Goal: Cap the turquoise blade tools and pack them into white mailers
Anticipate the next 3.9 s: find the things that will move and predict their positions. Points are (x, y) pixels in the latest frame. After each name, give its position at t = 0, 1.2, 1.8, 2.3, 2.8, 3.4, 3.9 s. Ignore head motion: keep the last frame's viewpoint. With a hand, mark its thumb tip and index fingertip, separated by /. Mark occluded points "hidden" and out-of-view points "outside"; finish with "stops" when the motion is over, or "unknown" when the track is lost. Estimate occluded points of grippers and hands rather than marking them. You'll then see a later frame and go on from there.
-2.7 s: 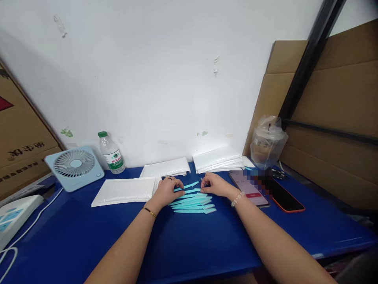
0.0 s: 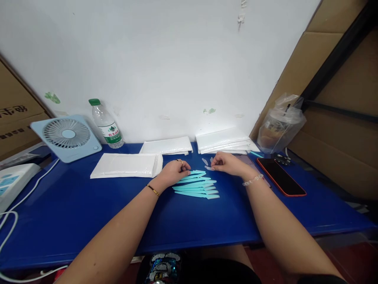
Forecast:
turquoise blade tool: (197, 195) (197, 195) (197, 195) (197, 195) (197, 195) (202, 197) (201, 171)
clear plastic blade cap: (213, 192) (213, 192) (213, 192) (213, 192) (211, 188) (211, 166) hidden
clear plastic blade cap: (213, 196) (213, 196) (213, 196) (213, 196) (213, 196) (213, 196) (214, 166)
left hand: (191, 172)/(190, 171) (195, 177)/(194, 168) (192, 177)/(193, 168) (192, 173)/(190, 177) (198, 188)/(194, 188) (200, 199)/(198, 191) (194, 174)/(190, 176)
right hand: (212, 168)/(213, 168) (207, 186)/(208, 183) (211, 183)/(211, 180) (212, 170)/(213, 170) (210, 183)/(208, 181) (214, 167)/(214, 170) (212, 170)/(209, 168)

